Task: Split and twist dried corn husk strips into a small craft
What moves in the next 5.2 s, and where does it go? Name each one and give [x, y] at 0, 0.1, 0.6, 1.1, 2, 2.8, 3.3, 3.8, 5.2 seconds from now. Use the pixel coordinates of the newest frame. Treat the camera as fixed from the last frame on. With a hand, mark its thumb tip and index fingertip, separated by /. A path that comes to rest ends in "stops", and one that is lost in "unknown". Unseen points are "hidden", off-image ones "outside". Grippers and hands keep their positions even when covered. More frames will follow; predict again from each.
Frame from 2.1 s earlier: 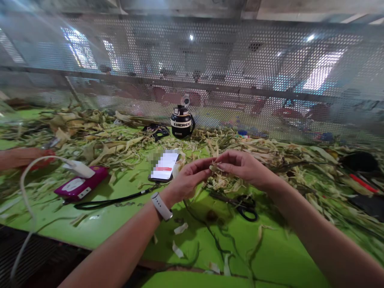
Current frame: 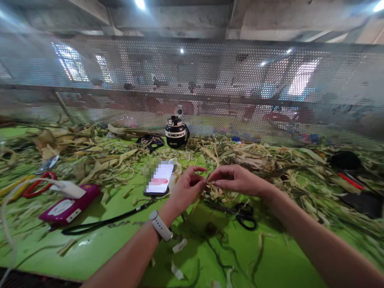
dried corn husk strip craft: [208, 182] [208, 182] [206, 177] [209, 175] [202, 176] [203, 178] [203, 177] [203, 177] [198, 175]
left hand: [210, 181]/[206, 173] [211, 181]/[207, 174] [209, 178]/[204, 177] [210, 181]/[204, 177] [201, 172]/[200, 176] [208, 176]/[210, 176] [202, 172]/[204, 175] [206, 173]/[207, 179] [203, 170]/[203, 179]
right hand: [215, 186]/[208, 183] [215, 186]/[208, 184] [212, 179]/[210, 178] [215, 178]/[214, 169] [210, 176]/[210, 167] [212, 170]/[213, 171] [214, 164]/[221, 174] [212, 167]/[218, 175] [211, 169]/[214, 174]

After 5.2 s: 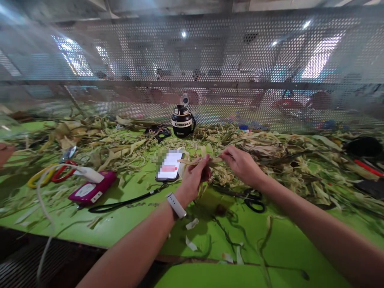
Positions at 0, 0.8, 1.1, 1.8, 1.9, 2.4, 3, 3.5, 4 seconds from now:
dried corn husk strip craft: [207, 162] [224, 176] [227, 176] [234, 181] [225, 171] [223, 168] [210, 162] [208, 166] [212, 161]
left hand: [211, 156]/[211, 165] [230, 176]/[223, 182] [223, 168]/[226, 176] [231, 175]/[233, 186] [223, 165]/[227, 178] [218, 162]/[220, 168] [209, 155]/[209, 164] [208, 153]/[218, 160] [213, 157]/[219, 163]
right hand: [220, 155]/[223, 160] [220, 151]/[218, 156] [231, 142]/[232, 131] [214, 156]/[211, 160] [219, 154]/[218, 166] [225, 147]/[230, 153] [215, 168]/[212, 171] [221, 164]/[211, 147] [231, 142]/[217, 158]

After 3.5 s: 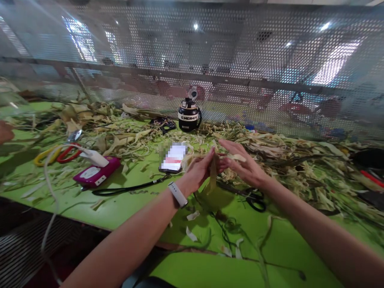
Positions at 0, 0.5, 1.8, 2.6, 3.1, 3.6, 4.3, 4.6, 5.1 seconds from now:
dried corn husk strip craft: [214, 161] [219, 156] [220, 177] [215, 162] [215, 162] [216, 155] [228, 163] [228, 172] [228, 167]
left hand: [216, 148]/[225, 156] [220, 152]/[225, 159] [234, 179]/[233, 188] [215, 149]/[216, 150] [217, 151]/[216, 150] [223, 156]/[222, 153] [234, 170]/[230, 175] [237, 173]/[234, 179] [235, 172]/[233, 174]
right hand: [228, 160]/[219, 142] [240, 140]/[224, 154] [217, 168]/[209, 169] [218, 168]/[230, 176] [217, 170]/[228, 179] [226, 157]/[229, 165] [224, 153]/[222, 160] [226, 151]/[223, 152] [225, 155]/[221, 155]

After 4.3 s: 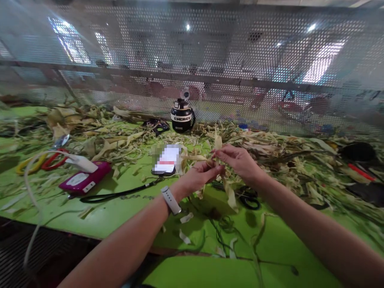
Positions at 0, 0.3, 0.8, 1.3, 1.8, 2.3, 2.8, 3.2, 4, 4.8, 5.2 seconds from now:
dried corn husk strip craft: [220, 162] [220, 171] [220, 166] [219, 170] [219, 165] [208, 157] [205, 158] [205, 159] [208, 161] [218, 161] [215, 162]
left hand: [226, 169]/[222, 175] [229, 173]/[227, 179] [226, 171]/[225, 173] [223, 168]/[225, 179] [219, 162]/[222, 161] [210, 154]/[214, 152] [208, 151]/[210, 154] [205, 149]/[206, 152] [210, 153]/[211, 154] [218, 158]/[216, 167] [218, 159]/[217, 160]
right hand: [216, 153]/[214, 160] [218, 151]/[216, 152] [216, 154]/[212, 155] [219, 151]/[216, 152] [220, 148]/[217, 150] [215, 160]/[217, 162] [214, 161]/[219, 165] [214, 160]/[220, 165] [213, 159]/[212, 163] [224, 156]/[222, 158] [225, 151]/[223, 154]

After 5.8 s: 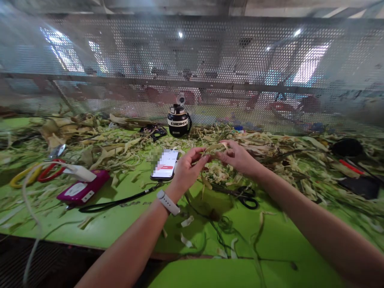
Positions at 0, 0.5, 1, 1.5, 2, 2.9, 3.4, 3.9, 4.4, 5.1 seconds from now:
dried corn husk strip craft: [211, 152] [214, 158] [217, 163] [219, 166] [211, 161] [198, 153] [209, 160] [209, 159] [207, 159] [214, 162]
left hand: [210, 157]/[207, 151] [215, 163]/[212, 160] [219, 168]/[215, 167] [222, 172]/[219, 175] [214, 162]/[214, 165] [203, 156]/[199, 155] [207, 165]/[213, 160] [213, 163]/[211, 157] [208, 160]/[204, 153] [214, 169]/[214, 162]
right hand: [215, 154]/[217, 145] [217, 159]/[217, 161] [217, 157]/[218, 162] [219, 151]/[223, 159] [254, 124]/[252, 133] [209, 167]/[213, 172] [214, 159]/[218, 160] [214, 158]/[215, 160] [211, 161]/[217, 152] [216, 156]/[216, 159]

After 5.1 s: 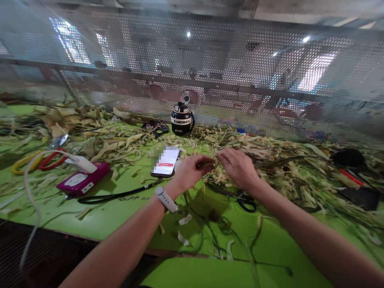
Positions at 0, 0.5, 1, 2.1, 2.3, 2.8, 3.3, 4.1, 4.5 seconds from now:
dried corn husk strip craft: [215, 162] [219, 159] [216, 159] [207, 156] [207, 159] [212, 162] [211, 165] [212, 159] [213, 165]
left hand: [215, 169]/[216, 163] [214, 164]/[210, 150] [218, 162]/[219, 162] [207, 155]/[205, 158] [209, 159]/[206, 160] [211, 161]/[209, 161] [215, 165]/[210, 161] [213, 160]/[209, 158] [214, 161]/[211, 161]
right hand: [217, 156]/[218, 160] [223, 150]/[223, 154] [218, 156]/[217, 157] [216, 163]/[218, 168] [209, 182]/[207, 185] [223, 160]/[216, 157] [217, 172]/[209, 170] [218, 168]/[212, 166] [214, 171]/[213, 173]

